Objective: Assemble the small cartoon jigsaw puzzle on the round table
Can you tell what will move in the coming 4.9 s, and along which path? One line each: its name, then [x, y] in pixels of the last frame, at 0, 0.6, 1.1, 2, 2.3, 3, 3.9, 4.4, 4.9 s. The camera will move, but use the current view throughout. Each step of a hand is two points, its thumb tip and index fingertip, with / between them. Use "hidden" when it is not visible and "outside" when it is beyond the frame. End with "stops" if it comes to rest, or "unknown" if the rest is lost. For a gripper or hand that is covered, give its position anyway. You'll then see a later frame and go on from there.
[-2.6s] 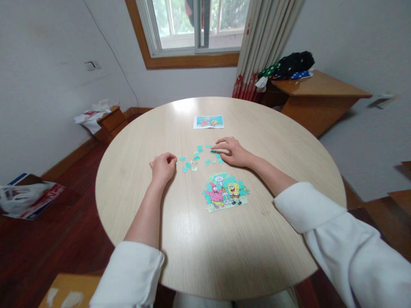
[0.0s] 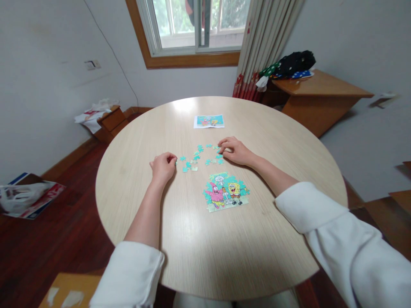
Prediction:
pale green puzzle piece: [219, 150] [220, 150] [219, 150] [218, 151] [218, 151] hidden [217, 148] [217, 148] [211, 147]
right hand: [223, 153]/[220, 157] [223, 153]/[222, 156] [224, 151]/[221, 154] [220, 163]/[218, 160] [219, 150]/[215, 150] [203, 152]/[194, 152] [216, 148]/[217, 148] [214, 150]/[217, 148] [210, 147]/[210, 147]

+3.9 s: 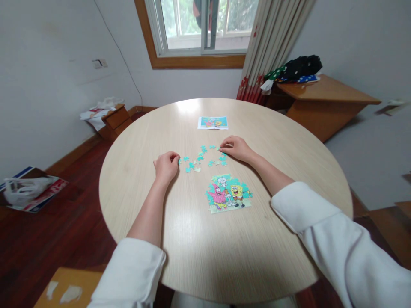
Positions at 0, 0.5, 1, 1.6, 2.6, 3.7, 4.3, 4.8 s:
pale green puzzle piece: [220, 150] [220, 150] [214, 148] [211, 175] [210, 178] stops
right hand: [219, 149]/[220, 149] [218, 151]/[221, 150] [213, 148]/[214, 149] [208, 172]/[212, 171] [209, 178]/[209, 179] [211, 175]/[210, 176] [213, 169]/[210, 171] [218, 176]/[211, 186]

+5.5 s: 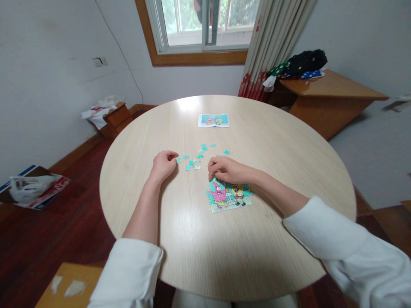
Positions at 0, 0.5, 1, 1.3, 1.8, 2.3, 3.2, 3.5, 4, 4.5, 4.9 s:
turquoise puzzle piece: [201, 153] [201, 153] [201, 153] [201, 153] [207, 152] [235, 168] [236, 173] stops
turquoise puzzle piece: [179, 159] [180, 158] [179, 157] [179, 156] [178, 156] [178, 156] [178, 155] [179, 155] [179, 155] [179, 156] [180, 150]
left hand: [173, 161]/[179, 157] [180, 160]/[180, 158] [180, 159]/[179, 156] [181, 158]/[179, 156] [180, 158]/[179, 156] [179, 157]/[179, 155] [180, 157]/[178, 155] [180, 157]/[178, 155] [180, 157]/[178, 155] [180, 157]/[178, 155] [182, 153]/[179, 148]
right hand: [217, 174]/[211, 184] [218, 174]/[211, 184] [213, 163]/[206, 170] [203, 151]/[198, 149] [206, 154]/[205, 153] [231, 167]/[232, 168] [230, 175]/[232, 174] [232, 174]/[233, 175] stops

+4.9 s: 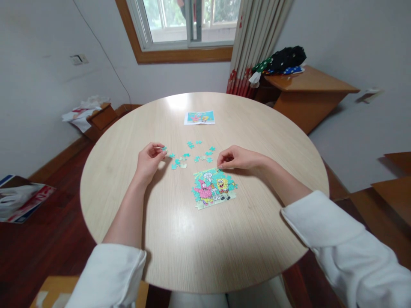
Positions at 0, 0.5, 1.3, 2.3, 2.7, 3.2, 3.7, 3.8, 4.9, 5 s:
turquoise puzzle piece: [219, 168] [219, 165] [190, 179] [217, 160] [217, 161] [214, 157] [215, 156] [218, 158] [196, 168] [196, 168]
turquoise puzzle piece: [164, 149] [165, 149] [166, 149] [167, 151] [178, 155] [187, 163] [187, 167] [187, 168] [193, 170] [191, 171]
left hand: [168, 152]/[163, 148] [169, 152]/[164, 148] [170, 152]/[165, 148] [172, 152]/[167, 150] [180, 155]/[176, 155] [186, 160]/[184, 161] [186, 166]/[186, 165] [186, 167]/[186, 166] [192, 173]/[192, 166] [195, 176]/[195, 171]
right hand: [219, 171]/[221, 171] [216, 165]/[220, 165] [190, 176]/[191, 180] [215, 159]/[217, 160] [215, 160]/[215, 159] [215, 158]/[214, 159] [216, 156]/[213, 158] [219, 156]/[216, 159] [194, 169]/[195, 169] [191, 172]/[192, 171]

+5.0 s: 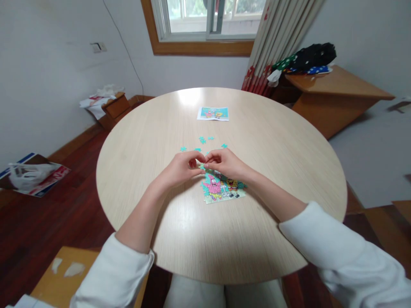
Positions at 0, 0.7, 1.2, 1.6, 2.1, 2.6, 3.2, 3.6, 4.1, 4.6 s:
turquoise puzzle piece: [185, 160] [185, 160] [185, 160] [185, 160] [185, 160] [185, 160] [178, 166] [183, 160] [187, 154] [188, 151]
left hand: [205, 171]/[205, 166] [199, 171]/[200, 174] [198, 171]/[200, 173] [199, 171]/[199, 173] [200, 170]/[198, 173] [183, 154]/[183, 158] [180, 169]/[177, 165] [185, 165]/[183, 162] [188, 152]/[185, 151] [188, 154]/[187, 150]
right hand: [201, 166]/[202, 166] [208, 166]/[206, 167] [209, 172]/[209, 170] [209, 172]/[209, 171] [209, 171]/[208, 171] [209, 171]/[209, 171] [210, 172]/[210, 172] [215, 167]/[216, 167] [210, 167]/[201, 165] [211, 170]/[203, 171]

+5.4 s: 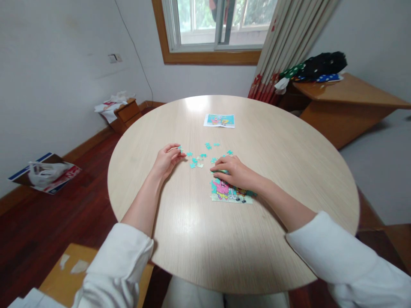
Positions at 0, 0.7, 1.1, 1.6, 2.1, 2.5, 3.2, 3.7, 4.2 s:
turquoise puzzle piece: [213, 169] [238, 147] [237, 148] [236, 149] [236, 149] [236, 149] [237, 149] [227, 164] [223, 167]
turquoise puzzle piece: [180, 149] [181, 148] [179, 146] [180, 147] [188, 152] [189, 152] [191, 153] [197, 160] [202, 169]
left hand: [183, 149]/[179, 146] [185, 150]/[180, 146] [184, 149]/[178, 145] [186, 150]/[180, 146] [190, 154]/[188, 151] [190, 153]/[188, 150] [192, 156]/[190, 151] [198, 163]/[198, 158] [203, 172]/[205, 169]
right hand: [213, 175]/[208, 175] [240, 151]/[234, 144] [240, 152]/[233, 149] [240, 152]/[233, 150] [240, 153]/[233, 150] [240, 153]/[233, 150] [241, 152]/[233, 150] [229, 164]/[224, 167] [224, 178]/[222, 176]

